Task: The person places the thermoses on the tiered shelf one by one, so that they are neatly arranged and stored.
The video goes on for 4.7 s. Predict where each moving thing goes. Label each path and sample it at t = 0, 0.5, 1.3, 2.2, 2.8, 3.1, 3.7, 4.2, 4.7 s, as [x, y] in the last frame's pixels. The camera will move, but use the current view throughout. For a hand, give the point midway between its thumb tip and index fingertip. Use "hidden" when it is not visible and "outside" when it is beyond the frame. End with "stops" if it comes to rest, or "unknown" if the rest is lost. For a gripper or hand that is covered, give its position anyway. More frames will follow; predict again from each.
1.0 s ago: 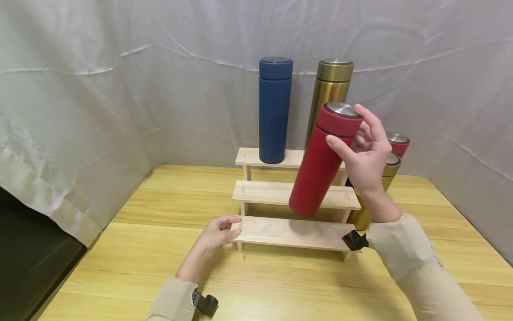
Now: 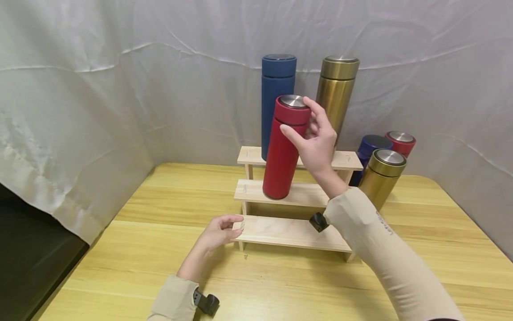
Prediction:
right hand: [295, 113] [283, 113] [293, 119] [314, 147] [355, 154] [376, 155] [392, 158] [390, 160] [384, 166]

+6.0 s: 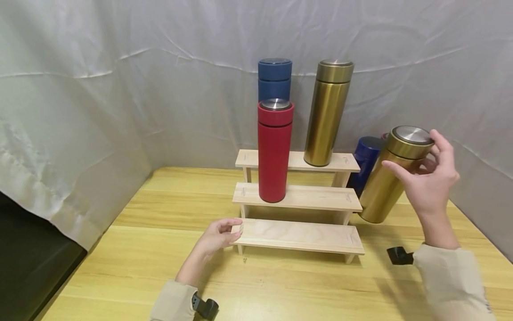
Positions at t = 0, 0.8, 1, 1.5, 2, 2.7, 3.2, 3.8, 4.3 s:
gold thermos: [393, 176] [388, 157] [377, 155] [347, 153] [332, 156] stops
right hand: [408, 149] [413, 130] [402, 127] [367, 125] [347, 126] [344, 123] [351, 123] [378, 132] [398, 137]

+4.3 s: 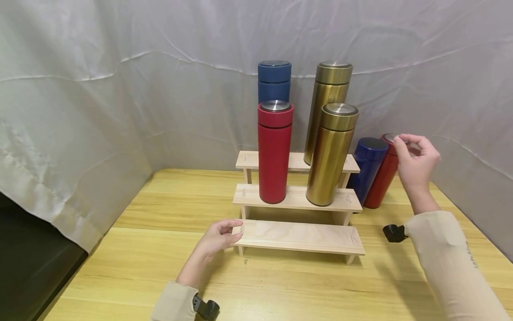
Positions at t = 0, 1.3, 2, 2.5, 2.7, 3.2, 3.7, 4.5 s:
glossy red thermos: [385, 173] [385, 173] [387, 173] [389, 175] [388, 176] [398, 180] [401, 186] [398, 190]
right hand: [397, 137] [399, 147] [399, 149] [403, 150] [404, 148] [416, 146] [422, 151] [425, 153]

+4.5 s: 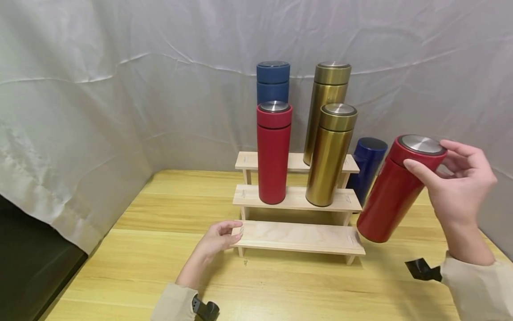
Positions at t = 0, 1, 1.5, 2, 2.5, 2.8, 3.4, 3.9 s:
glossy red thermos: [397, 190] [337, 196] [299, 196] [280, 199] [276, 199] stops
right hand: [424, 153] [358, 162] [313, 168] [289, 171] [280, 168] [278, 166] [283, 167] [307, 178]

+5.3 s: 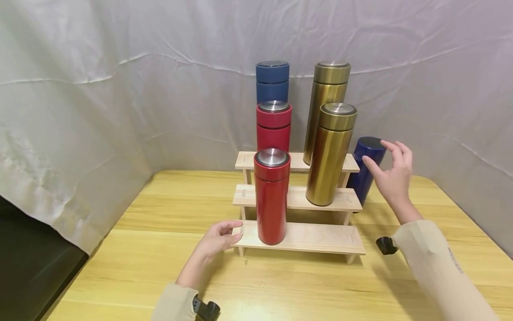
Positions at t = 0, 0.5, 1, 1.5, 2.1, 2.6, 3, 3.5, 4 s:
glossy dark blue thermos: [363, 173] [363, 173] [363, 173] [368, 175] [378, 175] [393, 179] [403, 183] [386, 189] [347, 198]
right hand: [374, 151] [371, 147] [372, 150] [382, 154] [394, 151] [417, 152] [433, 152] [421, 159] [375, 174]

